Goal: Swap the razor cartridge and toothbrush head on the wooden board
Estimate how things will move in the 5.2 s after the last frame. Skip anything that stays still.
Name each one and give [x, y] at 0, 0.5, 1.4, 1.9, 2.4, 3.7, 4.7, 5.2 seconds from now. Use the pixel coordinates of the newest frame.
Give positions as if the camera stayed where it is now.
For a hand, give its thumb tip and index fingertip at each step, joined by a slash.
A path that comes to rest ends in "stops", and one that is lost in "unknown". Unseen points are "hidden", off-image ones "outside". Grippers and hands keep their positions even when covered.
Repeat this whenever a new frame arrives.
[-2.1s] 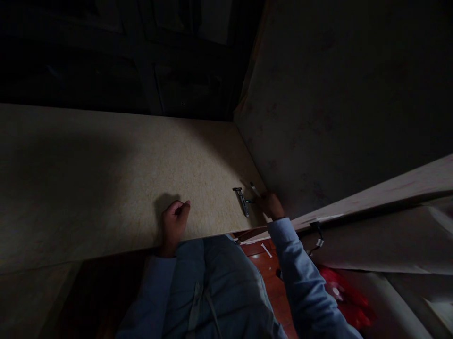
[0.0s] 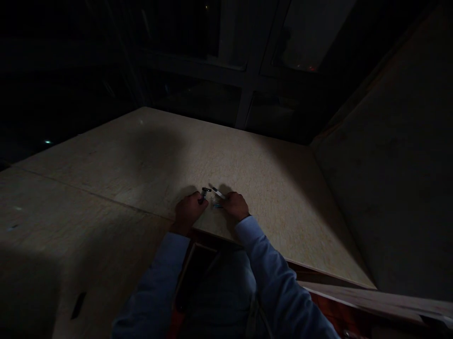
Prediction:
silver and black razor handle: [202, 198] [229, 203] [236, 202] stops
white toothbrush with dark bristles: [225, 198] [258, 204] [275, 202] [266, 214] [268, 213] [258, 211] stops
clear case with teal spare cartridge: [217, 203] [250, 213] [257, 209] [257, 209] [257, 209] [252, 209] stops
dark razor cartridge with green strip: [207, 189] [233, 194] [241, 193] [240, 193] [239, 193] [246, 193] stops
left hand: [204, 201]/[202, 203] [230, 206]/[227, 210] [239, 204]/[236, 200] [238, 204]/[236, 200] [238, 205]/[235, 201] [242, 206]/[241, 199] [225, 201]/[223, 200] [228, 203]/[227, 201]
right hand: [220, 201]/[224, 203] [252, 207]/[256, 210] [269, 202]/[267, 210] [271, 209]/[271, 211] [271, 217]/[270, 218] [258, 215]/[256, 212] [307, 231]/[300, 237] [304, 234]/[297, 235]

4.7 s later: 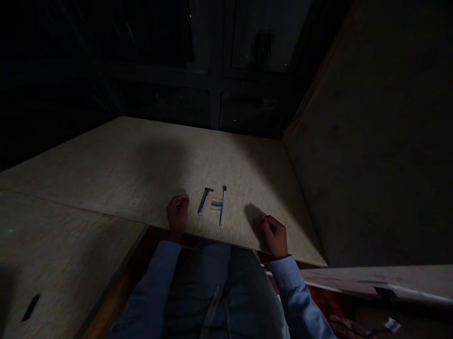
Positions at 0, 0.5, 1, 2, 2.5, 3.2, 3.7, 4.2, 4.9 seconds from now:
silver and black razor handle: [203, 202] [203, 202] [203, 202] [203, 202] [203, 202] [204, 199] [200, 220] [214, 237] [221, 250]
dark razor cartridge with green strip: [209, 189] [209, 189] [209, 189] [209, 189] [209, 189] [209, 189] [199, 201] [218, 216] [233, 229]
left hand: [187, 199]/[187, 198] [191, 201]/[192, 199] [193, 204]/[190, 194] [193, 207]/[194, 199] [193, 208]/[193, 199] [205, 202]/[206, 195] [201, 218]/[203, 213] [212, 217]/[220, 232] [228, 234]/[229, 244]
right hand: [262, 219]/[259, 226] [262, 223]/[258, 225] [262, 223]/[262, 215] [258, 225]/[258, 211] [258, 225]/[258, 212] [258, 223]/[259, 214] [259, 223]/[258, 216] [240, 229]/[239, 211] [235, 241]/[232, 224]

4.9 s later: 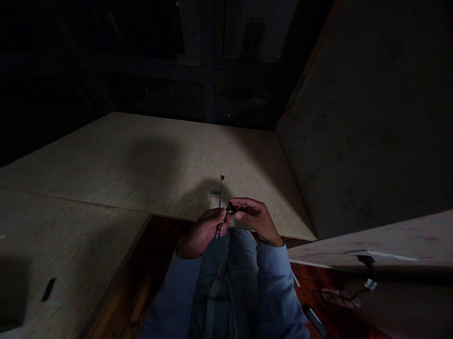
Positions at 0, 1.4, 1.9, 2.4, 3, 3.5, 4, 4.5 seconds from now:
silver and black razor handle: [222, 224] [237, 192] [238, 202] [236, 198] stops
dark razor cartridge with green strip: [231, 208] [263, 195] [261, 195] [257, 196] [253, 196] [252, 196] [247, 196] [242, 196]
left hand: [227, 212]/[229, 222] [237, 192]/[234, 190] [240, 194]/[236, 194] [237, 193]/[233, 193] [222, 201]/[221, 203] [221, 196]/[218, 194] [214, 193]/[218, 207] [224, 199]/[229, 195]
right hand: [234, 217]/[231, 203] [265, 197]/[262, 194] [263, 198]/[261, 195] [260, 199]/[258, 195] [254, 199]/[253, 195] [255, 199]/[252, 195] [250, 198]/[247, 194] [244, 200]/[242, 195]

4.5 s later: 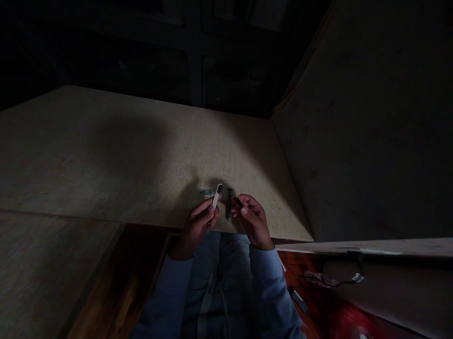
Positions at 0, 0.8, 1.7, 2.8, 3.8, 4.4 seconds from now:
white toothbrush with dark bristles: [214, 205] [229, 210] [228, 211] [236, 216] [224, 209] [223, 207]
dark razor cartridge with green strip: [239, 202] [241, 204] [240, 207] [250, 213] [243, 204] [240, 208]
left hand: [216, 206]/[221, 198] [232, 214]/[233, 208] [231, 212]/[233, 217] [240, 220]/[236, 213] [239, 208]/[231, 220] [238, 209]/[227, 222]
right hand: [241, 208]/[238, 200] [241, 209]/[239, 198] [240, 214]/[238, 202] [252, 224]/[246, 206] [238, 212]/[246, 200] [234, 213]/[240, 203]

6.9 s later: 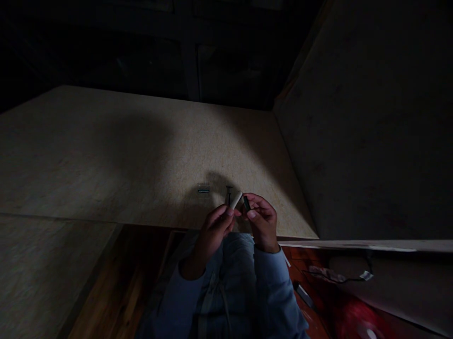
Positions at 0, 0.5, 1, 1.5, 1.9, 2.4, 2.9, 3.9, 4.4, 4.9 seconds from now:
white toothbrush with dark bristles: [231, 208] [235, 213] [234, 212] [238, 219] [237, 217] [238, 214] [216, 201] [211, 203] [208, 207] [209, 212]
dark razor cartridge with green strip: [246, 203] [248, 205] [244, 210] [249, 207] [246, 211] [249, 210] [243, 193] [235, 208] [223, 212] [222, 225]
left hand: [236, 207]/[239, 216] [238, 213]/[237, 227] [234, 212]/[235, 226] [240, 218]/[238, 236] [237, 216]/[238, 232] [238, 216]/[240, 230] [218, 199]/[223, 208] [222, 203]/[222, 208] [220, 206]/[218, 210] [220, 215]/[220, 220]
right hand: [246, 211]/[245, 197] [246, 210]/[245, 196] [243, 217]/[242, 202] [247, 215]/[246, 200] [246, 218]/[243, 202] [250, 212]/[248, 204] [239, 201]/[240, 195] [234, 204]/[237, 205] [222, 219]/[224, 209] [220, 238]/[218, 214]

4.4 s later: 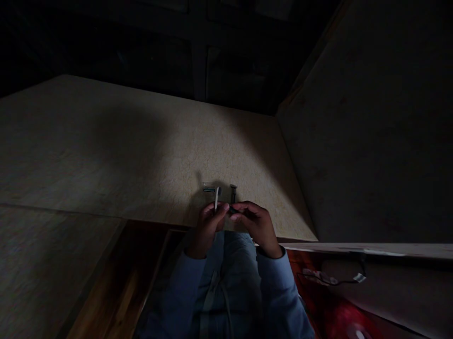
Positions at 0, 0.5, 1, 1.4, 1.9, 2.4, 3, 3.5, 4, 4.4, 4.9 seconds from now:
white toothbrush with dark bristles: [216, 205] [218, 211] [220, 214] [233, 217] [229, 213] [236, 222] [224, 209] [224, 206] [223, 204] [224, 201] [226, 198]
dark razor cartridge with green strip: [231, 211] [231, 224] [238, 214] [243, 212] [240, 213] [243, 209] [250, 208] [253, 205] [254, 201] [259, 199] [259, 199]
left hand: [229, 205]/[225, 210] [229, 214]/[227, 219] [221, 206]/[229, 221] [233, 217]/[233, 235] [230, 213]/[228, 230] [236, 221]/[230, 240] [225, 208]/[224, 224] unknown
right hand: [230, 218]/[232, 208] [229, 236]/[227, 213] [237, 225]/[236, 207] [240, 218]/[240, 202] [240, 221]/[240, 205] [244, 219]/[240, 202] [249, 218]/[246, 202] [250, 213]/[253, 199] [251, 208]/[255, 197] [255, 206]/[258, 196] [257, 206]/[260, 196]

